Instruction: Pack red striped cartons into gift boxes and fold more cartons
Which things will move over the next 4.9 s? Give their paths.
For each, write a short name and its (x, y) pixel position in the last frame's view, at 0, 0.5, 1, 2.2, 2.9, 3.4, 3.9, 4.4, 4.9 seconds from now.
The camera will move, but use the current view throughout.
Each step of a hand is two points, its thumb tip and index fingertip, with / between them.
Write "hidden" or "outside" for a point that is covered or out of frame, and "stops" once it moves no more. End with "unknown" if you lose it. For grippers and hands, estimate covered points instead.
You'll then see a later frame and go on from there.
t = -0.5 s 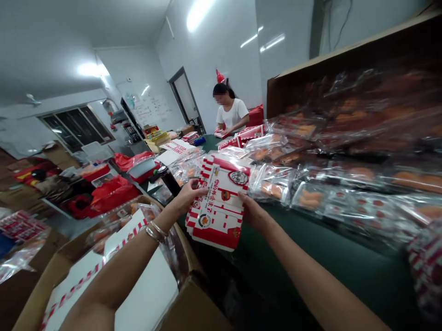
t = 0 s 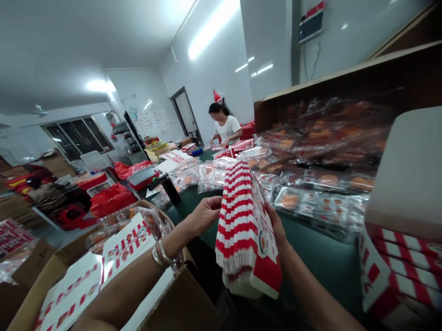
stack of flat red striped cartons: (246, 230) (255, 218) (224, 237) (219, 222) (228, 229) (220, 224) (221, 229) (213, 228) (213, 228)
red striped window carton: hidden hidden hidden hidden hidden hidden (214, 218) (240, 212) outside
left hand: (236, 217)/(234, 210) (196, 295)/(201, 292) (212, 235)/(207, 215) unknown
right hand: (261, 203)/(240, 208) (277, 198)/(265, 193) (239, 216)/(236, 218) (231, 213)/(230, 219) (242, 221)/(242, 226) (245, 225)/(244, 227) (243, 230)/(244, 235) (254, 213)/(253, 208) outside

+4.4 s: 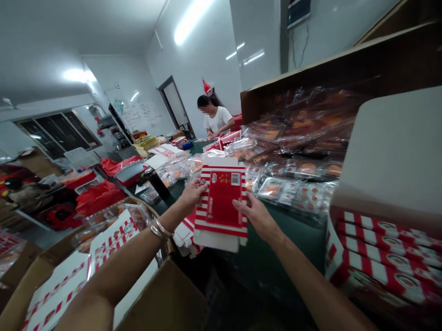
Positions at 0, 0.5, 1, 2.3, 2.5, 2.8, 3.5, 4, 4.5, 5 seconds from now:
red striped window carton: (222, 203) outside outside outside (298, 314) (293, 313) (288, 316) outside outside outside
left hand: (209, 186)/(207, 185) (269, 307)/(267, 282) (278, 326)/(289, 320) (260, 296)/(274, 280) (255, 250)/(265, 250) (266, 255)/(264, 253) (280, 291)/(266, 261) (285, 303)/(274, 269) (270, 297)/(257, 264) (269, 281)/(268, 277)
right hand: (234, 204)/(234, 199) (305, 327)/(292, 320) outside/(302, 311) outside/(309, 291) (302, 292)/(305, 272) (307, 307)/(308, 289) (319, 315)/(297, 275) (330, 311)/(323, 277) (316, 312)/(317, 275) (329, 313)/(320, 294)

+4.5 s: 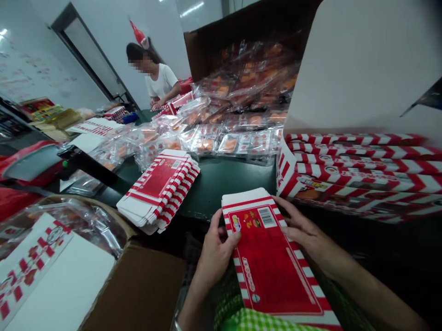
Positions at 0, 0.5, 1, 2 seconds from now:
red striped window carton: (271, 262) (280, 273) (289, 289) (312, 317)
left hand: (241, 230)/(226, 210) (239, 217)/(237, 216) (250, 221)/(243, 214) (274, 230)/(259, 229)
right hand: (276, 224)/(271, 198) (288, 219)/(276, 210) (298, 225)/(288, 210) (311, 243)/(314, 237)

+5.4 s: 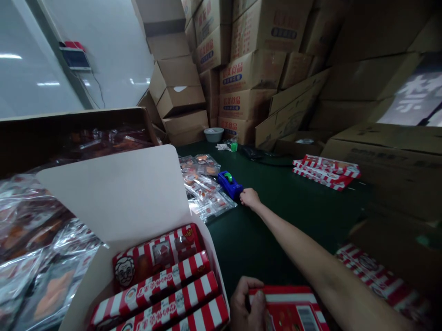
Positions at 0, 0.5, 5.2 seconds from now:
red striped window carton: (289, 311) outside (420, 292)
left hand: (260, 285)/(260, 290) outside (310, 243)/(299, 220)
right hand: (235, 191)/(236, 192) outside outside

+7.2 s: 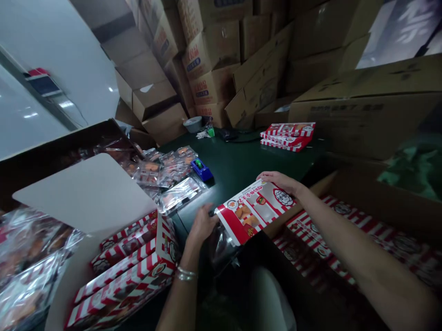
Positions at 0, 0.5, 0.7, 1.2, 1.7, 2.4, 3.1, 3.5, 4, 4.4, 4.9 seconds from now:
red striped window carton: (254, 211) (250, 211) (241, 222) (255, 254) outside outside outside outside outside outside outside
clear plastic snack tray packet: (228, 237) (236, 220) (234, 227) hidden hidden hidden hidden hidden hidden hidden hidden
left hand: (221, 217)/(218, 208) (216, 225)/(208, 224) (211, 227)/(206, 222) (224, 263)/(217, 248) outside/(205, 289) outside/(181, 323) outside outside outside outside outside
right hand: (259, 180)/(259, 180) (264, 176)/(261, 177) (259, 189)/(254, 184) (260, 227)/(260, 230) unknown

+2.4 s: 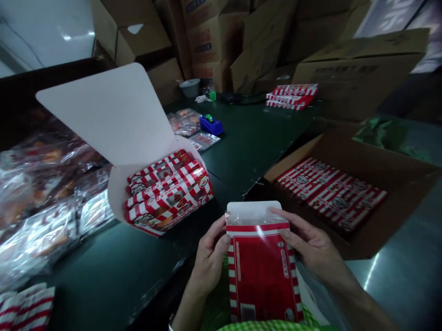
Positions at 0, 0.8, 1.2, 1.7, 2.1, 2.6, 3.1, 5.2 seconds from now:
red striped window carton: (261, 268) (264, 295) (266, 301) (264, 285) (261, 279) (260, 276) (267, 275) hidden
left hand: (230, 233)/(230, 215) (228, 235)/(224, 232) (231, 243)/(234, 251) (245, 232)/(244, 243) (231, 235)/(234, 233) (235, 234)/(230, 234) (246, 234)/(246, 235) unknown
right hand: (282, 229)/(273, 211) (280, 239)/(278, 238) (277, 250)/(282, 259) (275, 234)/(272, 242) (285, 250)/(274, 241) (282, 248)/(271, 241) (253, 235)/(260, 245) (221, 118)/(223, 120)

